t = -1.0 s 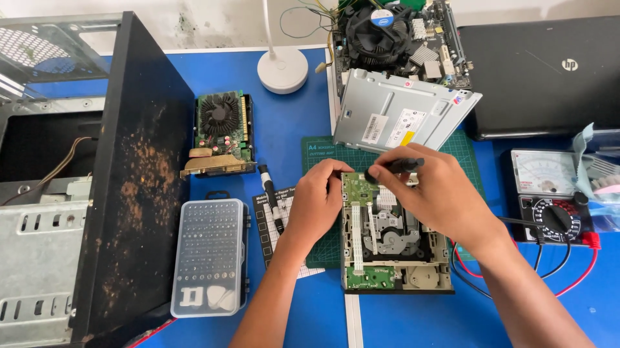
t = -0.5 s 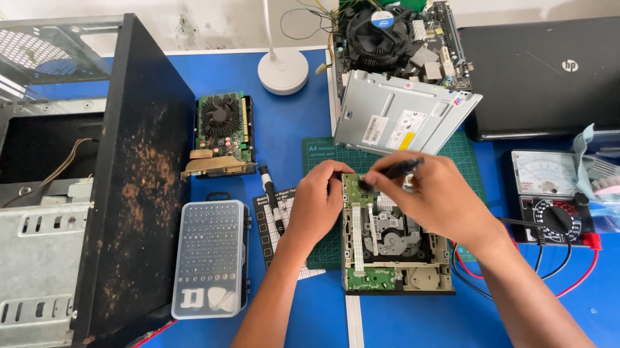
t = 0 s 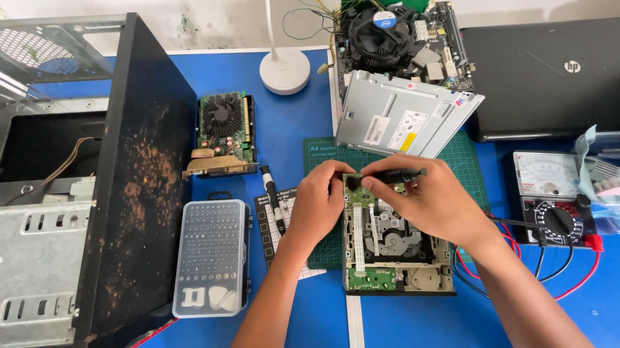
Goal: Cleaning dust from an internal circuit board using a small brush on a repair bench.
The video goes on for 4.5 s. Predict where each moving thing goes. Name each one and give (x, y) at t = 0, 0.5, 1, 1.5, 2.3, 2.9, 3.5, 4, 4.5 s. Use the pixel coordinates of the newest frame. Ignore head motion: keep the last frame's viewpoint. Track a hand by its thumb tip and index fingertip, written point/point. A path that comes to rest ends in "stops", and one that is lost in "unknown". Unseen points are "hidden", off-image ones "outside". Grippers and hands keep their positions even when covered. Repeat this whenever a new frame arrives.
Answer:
small black cleaning brush: (387, 177) (384, 183) (389, 182) (389, 178) (389, 181) (386, 186) (386, 198) (395, 187) (399, 177)
right hand: (367, 180)/(360, 180) (366, 190)/(355, 182) (372, 186)/(364, 171) (373, 184)/(367, 176) (372, 185)/(366, 186) (369, 195)/(360, 187) (369, 207)/(355, 200) (382, 196)/(377, 198) (387, 185)/(386, 189)

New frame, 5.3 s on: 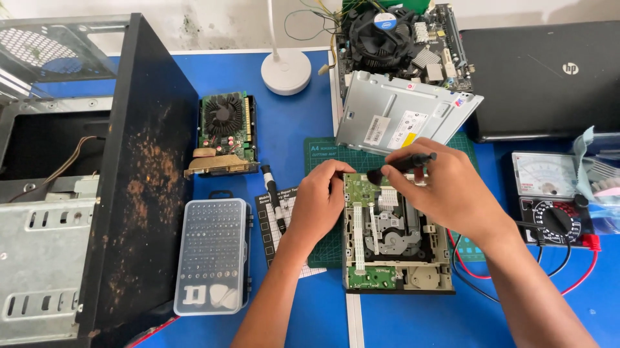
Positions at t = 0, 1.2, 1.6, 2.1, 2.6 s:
small black cleaning brush: (401, 165) (388, 175) (380, 168) (381, 169) (380, 175)
right hand: (388, 171)/(389, 168) (370, 179)/(364, 181) (370, 175)/(369, 159) (370, 179)/(365, 164) (369, 183)/(365, 175)

